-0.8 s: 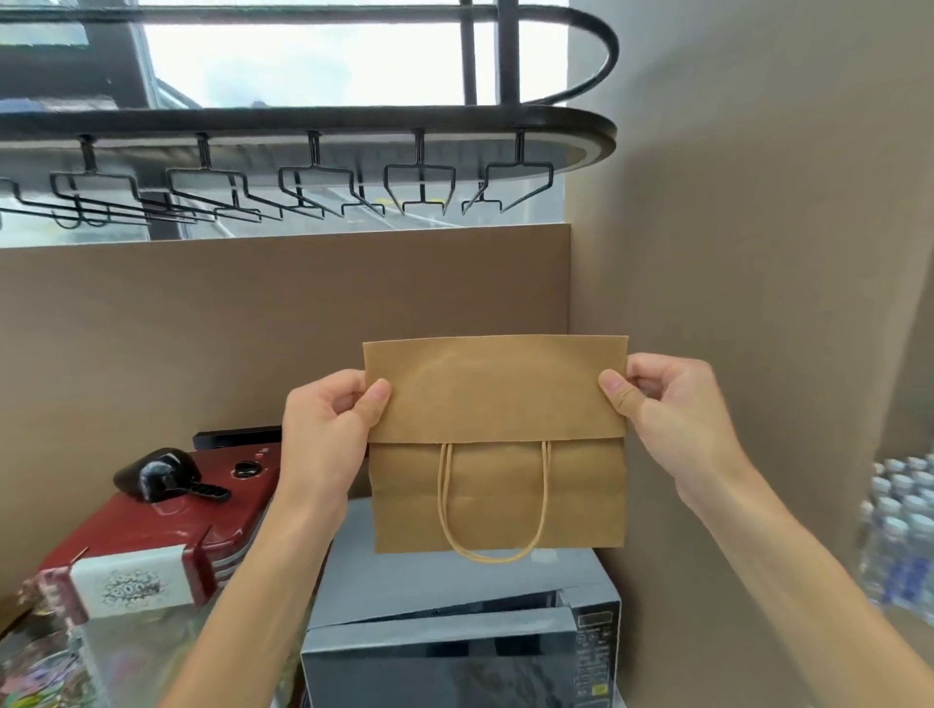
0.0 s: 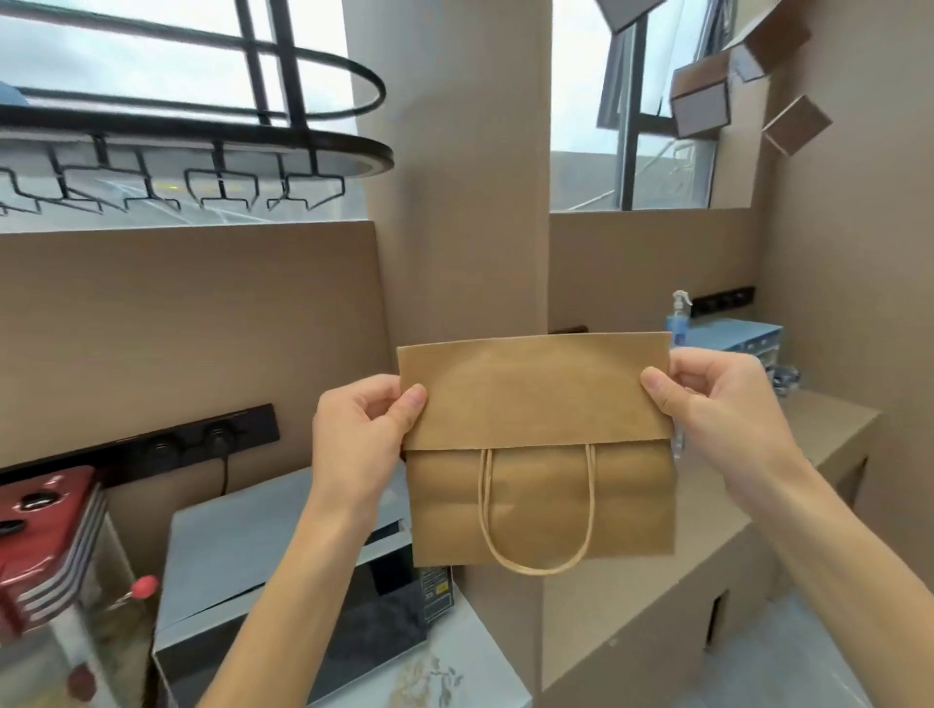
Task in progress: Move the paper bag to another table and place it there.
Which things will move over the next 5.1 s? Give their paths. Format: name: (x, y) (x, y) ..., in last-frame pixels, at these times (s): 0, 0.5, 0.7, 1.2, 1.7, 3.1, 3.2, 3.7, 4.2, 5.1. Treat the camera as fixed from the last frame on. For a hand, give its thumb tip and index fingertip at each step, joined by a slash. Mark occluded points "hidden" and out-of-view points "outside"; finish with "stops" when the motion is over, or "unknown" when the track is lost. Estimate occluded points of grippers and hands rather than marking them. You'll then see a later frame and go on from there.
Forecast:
brown paper bag: (539, 448) (725, 417) (741, 411) (664, 398) (604, 430) (591, 529) stops
left hand: (417, 387)/(435, 396) (619, 368)/(632, 372) (646, 370)/(658, 371) (597, 376)/(608, 375) (552, 426)/(562, 422) (563, 535)/(559, 530) (565, 527)/(563, 527) (568, 508)/(566, 519) (564, 520)/(567, 522) (566, 516)/(559, 534)
right hand: (644, 370)/(627, 379) (807, 356)/(799, 363) (812, 357)/(806, 361) (707, 360)/(705, 366) (634, 406)/(641, 405) (606, 506)/(603, 507) (597, 508)/(600, 507) (591, 508)/(579, 515) (604, 508)/(589, 514) (615, 500)/(598, 507)

